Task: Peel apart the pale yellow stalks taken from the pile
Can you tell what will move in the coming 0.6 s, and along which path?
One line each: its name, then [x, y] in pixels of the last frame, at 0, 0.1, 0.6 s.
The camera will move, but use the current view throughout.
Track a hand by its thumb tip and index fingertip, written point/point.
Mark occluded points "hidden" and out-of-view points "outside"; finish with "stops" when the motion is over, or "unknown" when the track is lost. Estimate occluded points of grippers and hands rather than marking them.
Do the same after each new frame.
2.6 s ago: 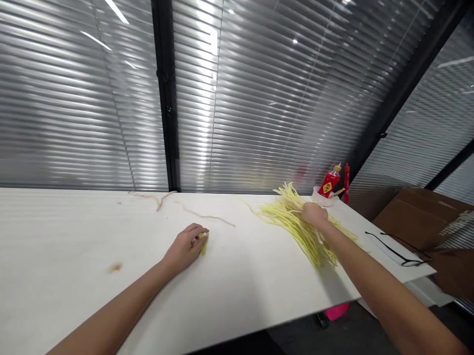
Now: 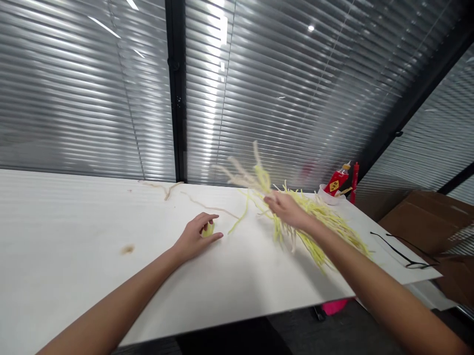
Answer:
bunch of pale yellow and beige stalks: [268, 195] [245, 214] [221, 228]
left hand: [220, 234]/[220, 220] [228, 240]/[227, 226] [214, 213]/[213, 220]
right hand: [266, 198]/[270, 205] [244, 218]/[249, 219] [235, 254]/[237, 231]

